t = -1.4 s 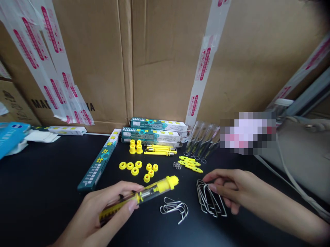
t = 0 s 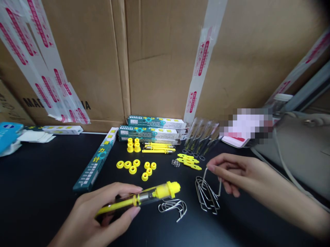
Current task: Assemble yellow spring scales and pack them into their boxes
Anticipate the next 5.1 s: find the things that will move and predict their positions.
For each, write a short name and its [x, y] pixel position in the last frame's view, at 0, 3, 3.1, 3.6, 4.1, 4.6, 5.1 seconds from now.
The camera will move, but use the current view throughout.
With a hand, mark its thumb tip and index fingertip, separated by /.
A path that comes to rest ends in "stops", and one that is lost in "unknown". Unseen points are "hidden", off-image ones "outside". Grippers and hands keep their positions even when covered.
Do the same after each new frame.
yellow spring scale with clear tube: [136, 200] [128, 198] [128, 199] [130, 201] [129, 203] stops
U-shaped metal wire handle: hidden hidden [178, 203] [172, 204] stops
left hand: [134, 206]/[139, 195] [151, 200]/[157, 195] [153, 202]/[159, 198] [156, 204]/[161, 200] [155, 204]/[159, 202] [157, 209]/[161, 188] [157, 204]/[163, 192]

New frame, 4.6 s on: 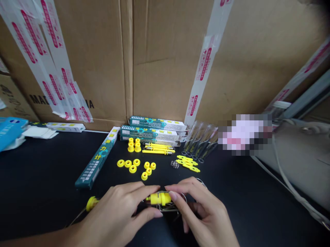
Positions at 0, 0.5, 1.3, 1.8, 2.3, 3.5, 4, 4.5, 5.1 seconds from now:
yellow spring scale with clear tube: [130, 201] [130, 202] [126, 203] [122, 208] [123, 211] [122, 212] [122, 209] [120, 207] [119, 211]
U-shaped metal wire handle: [170, 202] [169, 202] [168, 206] [167, 210] [170, 204] hidden hidden hidden [166, 212]
left hand: [155, 208]/[160, 188] [156, 203]/[162, 192] [155, 200]/[150, 205] [152, 210]/[155, 207] [143, 214]/[155, 212] [149, 215]/[156, 211] [157, 216]/[160, 198] [148, 211]/[160, 199] [151, 209]/[156, 196]
right hand: [171, 191]/[163, 191] [176, 198]/[167, 198] [170, 205]/[169, 213] [166, 205]/[166, 234] [170, 198]/[184, 233] unknown

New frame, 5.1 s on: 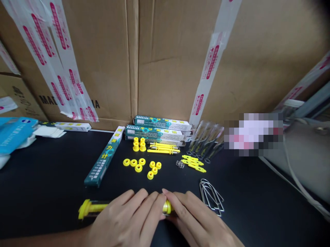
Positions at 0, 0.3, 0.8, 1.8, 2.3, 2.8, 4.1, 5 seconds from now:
yellow spring scale with clear tube: [128, 209] [129, 205] [135, 203] [141, 215] [141, 221] [155, 199] [165, 171] [168, 185]
U-shaped metal wire handle: [174, 211] [173, 209] [177, 207] hidden hidden [199, 202] [202, 177] [206, 178]
left hand: [160, 208]/[163, 196] [164, 209]/[163, 192] [162, 205]/[166, 189] [166, 222]/[169, 209] [167, 230]/[168, 212] [133, 196]/[140, 188] [108, 160]/[122, 163] [111, 189]/[141, 179]
right hand: [175, 217]/[160, 195] [177, 216]/[164, 190] [175, 215]/[168, 187] unknown

